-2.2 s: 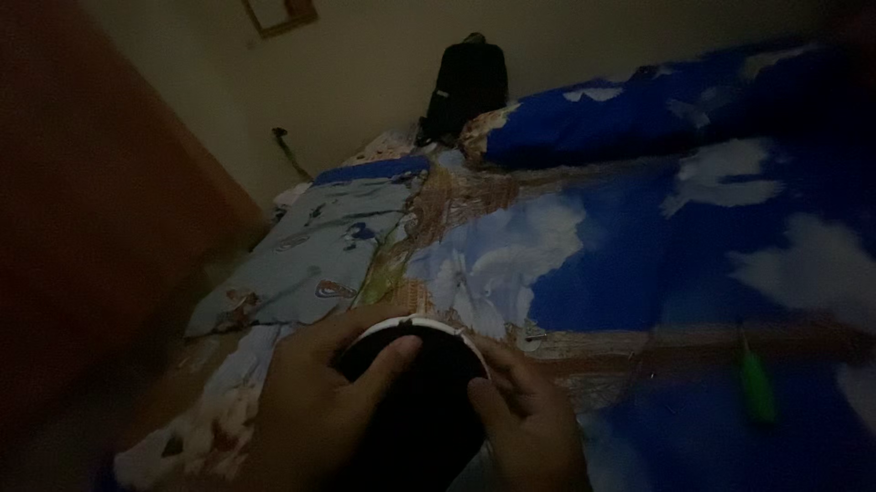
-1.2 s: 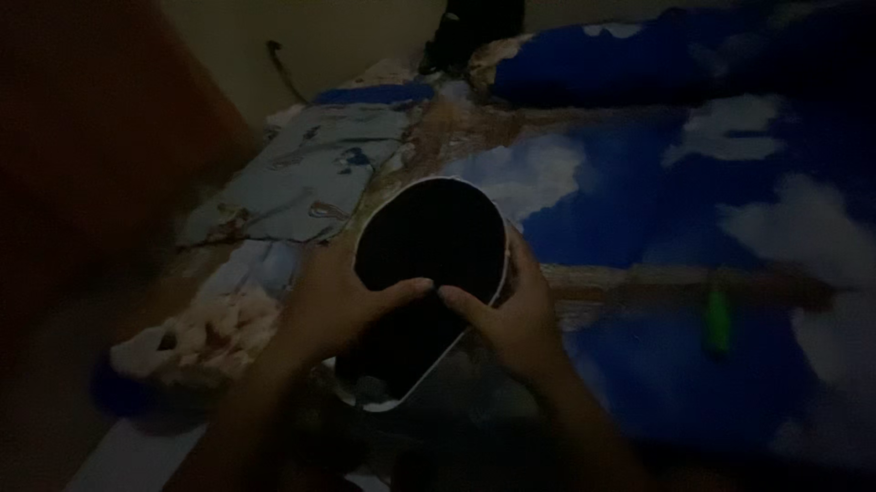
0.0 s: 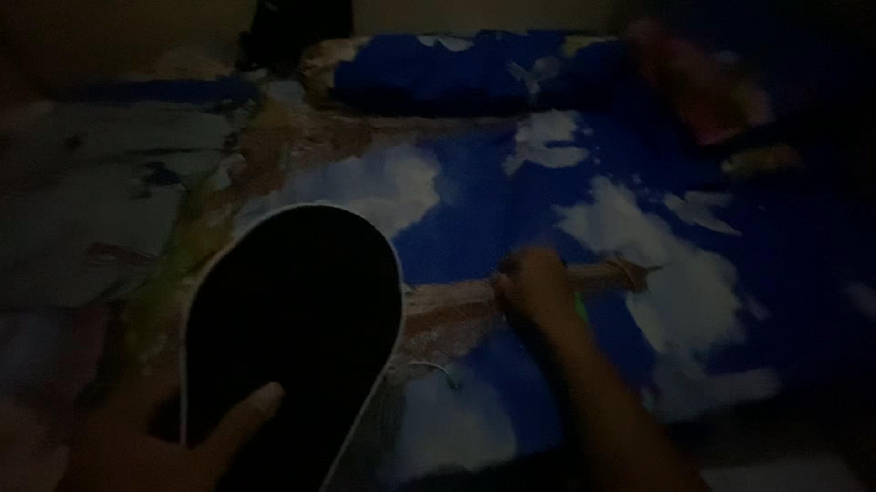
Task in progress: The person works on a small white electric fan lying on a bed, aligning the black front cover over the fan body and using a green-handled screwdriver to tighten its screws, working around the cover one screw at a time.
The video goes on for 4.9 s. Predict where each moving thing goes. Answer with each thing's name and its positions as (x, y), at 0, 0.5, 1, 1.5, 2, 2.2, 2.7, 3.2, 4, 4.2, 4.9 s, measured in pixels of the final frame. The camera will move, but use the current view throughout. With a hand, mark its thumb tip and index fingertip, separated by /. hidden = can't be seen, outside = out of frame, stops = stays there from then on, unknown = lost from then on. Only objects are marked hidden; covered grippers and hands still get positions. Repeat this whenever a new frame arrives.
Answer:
small white fan with black cover: (285, 358) (310, 346) (297, 356) (313, 351) (316, 361) (314, 360) (314, 362) (310, 366) (287, 364) (292, 367) (270, 363)
small silver screw: hidden hidden hidden (376, 258) (276, 288) (268, 288) (254, 283) (252, 281) (212, 281) stops
left hand: (265, 403)/(227, 404) (282, 382)/(270, 352) (264, 394)/(258, 364) (279, 390)/(272, 345) (293, 388)/(284, 338) (287, 388)/(283, 331) (291, 393)/(283, 335) (280, 394)/(281, 357) (265, 401)/(243, 388) (263, 389)/(244, 364) (243, 402)/(225, 366)
right hand: (502, 276)/(510, 267) (492, 282)/(507, 291) (489, 276)/(495, 281) (417, 280)/(401, 269) (329, 277)/(313, 267) (317, 274)/(311, 263) (297, 275)/(315, 241) (281, 283)/(303, 259) (559, 317)/(594, 289) (556, 336)/(579, 338) (504, 294)/(511, 285)

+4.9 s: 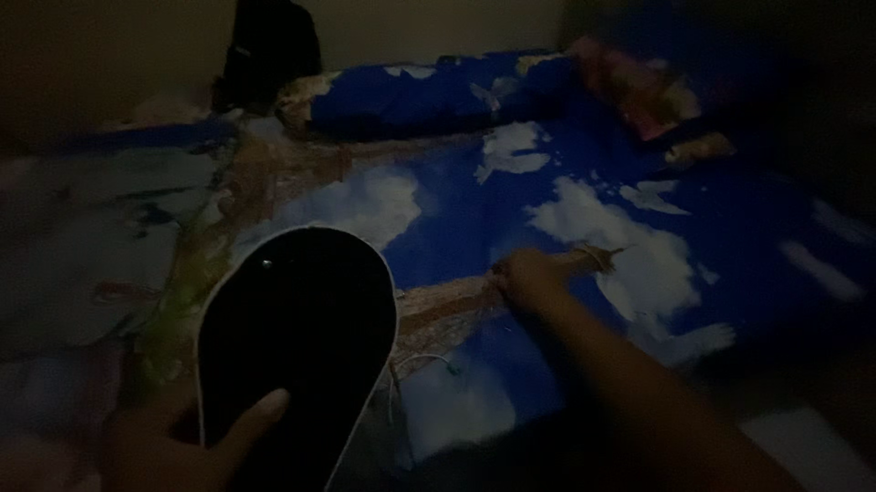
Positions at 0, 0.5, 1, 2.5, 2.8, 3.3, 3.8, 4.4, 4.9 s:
small white fan with black cover: (292, 362) (307, 362) (289, 366) (307, 361) stops
small silver screw: hidden hidden (400, 293) (380, 270) (381, 259) stops
left hand: (273, 398)/(248, 371) (282, 392)/(266, 382) (266, 404)/(252, 376) (296, 375)/(267, 373) (293, 373)/(279, 365) (293, 373)/(277, 372) (295, 373)/(278, 373) (296, 374)/(274, 383) (298, 375)/(277, 399)
right hand: (493, 278)/(498, 270) (498, 266)/(499, 265) (421, 291)/(410, 298) (385, 271)/(377, 280) (381, 263)/(381, 275) (377, 259)/(382, 265) (372, 268)/(381, 260) (376, 263)/(383, 268) (381, 271)/(380, 264)

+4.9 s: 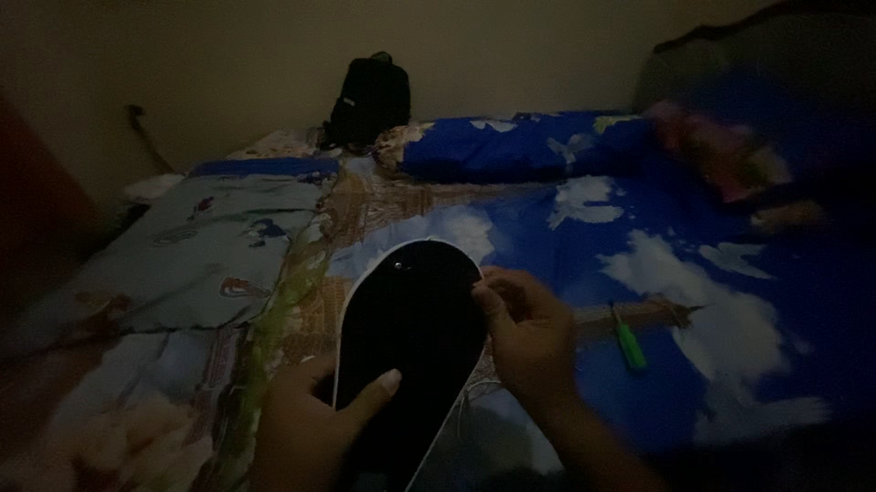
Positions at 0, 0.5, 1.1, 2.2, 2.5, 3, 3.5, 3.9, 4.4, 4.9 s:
small white fan with black cover: (408, 362) (401, 363) (409, 361) (406, 370) (407, 369) (404, 365) (401, 368) (388, 368) stops
green-handled screwdriver: (626, 338) (626, 338) (626, 338) (626, 338) (626, 338) (626, 338) (626, 338) (621, 336) (616, 335) (586, 335)
small silver screw: (478, 283) (475, 297) (478, 286) hidden hidden (473, 301) (475, 304) (466, 296) stops
left hand: (400, 371)/(377, 391) (396, 371)/(379, 377) (401, 373)/(384, 377) (398, 384)/(380, 375) (403, 377)/(378, 368) (398, 381)/(386, 376) (397, 379)/(382, 375) (388, 379)/(352, 381) (400, 368)/(366, 367) (390, 369)/(372, 368)
right hand: (480, 290)/(479, 284) (476, 303)/(481, 287) (479, 291)/(476, 294) (475, 305)/(481, 281) (471, 306)/(475, 271) (471, 312)/(474, 300) (469, 317)/(472, 300) (588, 296)/(599, 284) (623, 351)/(638, 366) (622, 365)/(611, 328)

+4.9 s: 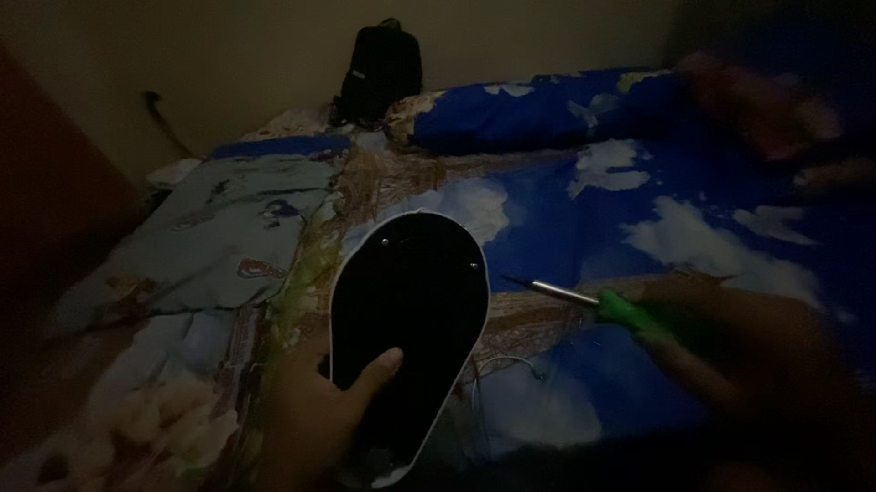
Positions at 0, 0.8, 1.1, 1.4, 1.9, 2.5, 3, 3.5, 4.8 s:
small white fan with black cover: (404, 342) (405, 343) (407, 341) (409, 339) (417, 337) (422, 338) (430, 337) stops
green-handled screwdriver: (609, 306) (579, 297) (574, 295) (572, 285) (582, 267) (569, 276) (577, 260) stops
left hand: (400, 345)/(383, 344) (402, 346)/(390, 333) (401, 347)/(387, 347) (404, 347)/(389, 340) (413, 344)/(391, 339) (421, 340)/(395, 331) (430, 338)/(409, 318) (430, 339)/(405, 330) (432, 340)/(411, 311)
right hand: (650, 337)/(637, 297) (613, 347)/(606, 299) (610, 353)/(593, 301) (616, 333)/(609, 293) (621, 279)/(633, 280) (568, 319)/(561, 253) (603, 319)/(599, 267) (622, 305)/(601, 255) (596, 298)/(566, 257)

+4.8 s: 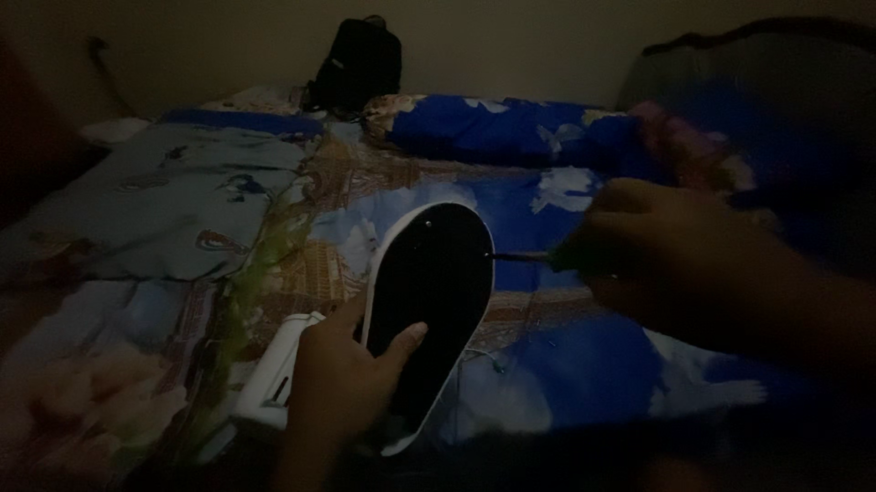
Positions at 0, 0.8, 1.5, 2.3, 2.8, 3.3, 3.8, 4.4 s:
small white fan with black cover: (424, 324) (413, 321) (407, 326) (414, 340) (407, 342) (400, 339) (405, 346) (409, 342)
green-handled screwdriver: (564, 258) (556, 256) (560, 264) (564, 283) (562, 285) (583, 287) (568, 284) (554, 281)
left hand: (424, 326)/(401, 298) (414, 322)/(372, 293) (450, 251)/(413, 219) (472, 273)/(425, 235) (462, 259)/(404, 251) (451, 264)/(396, 241) (466, 257)/(447, 232) (463, 255)/(444, 236)
right hand: (578, 298)/(555, 261) (574, 295)/(569, 246) (589, 306)/(587, 270) (595, 311)/(598, 305) (579, 327)/(574, 295) (593, 336)/(580, 282) (590, 321)/(580, 271) (583, 309)/(590, 272)

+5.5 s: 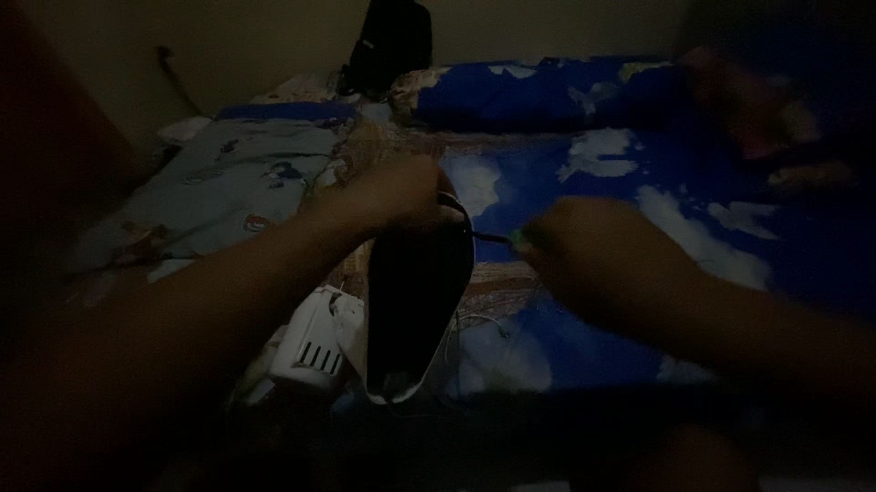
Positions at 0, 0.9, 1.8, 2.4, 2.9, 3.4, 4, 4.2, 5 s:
left hand: (457, 222)/(443, 203) (453, 221)/(439, 204) (445, 251)/(448, 201) (438, 247)/(439, 197) (448, 254)/(451, 202) (439, 245)/(438, 191) stops
right hand: (548, 266)/(567, 270) (542, 268)/(546, 236) (549, 268)/(560, 242) (533, 280)/(518, 241) (551, 289)/(531, 253) (527, 294)/(514, 225) (540, 283)/(536, 251) (532, 277)/(544, 266) (556, 291)/(537, 250)

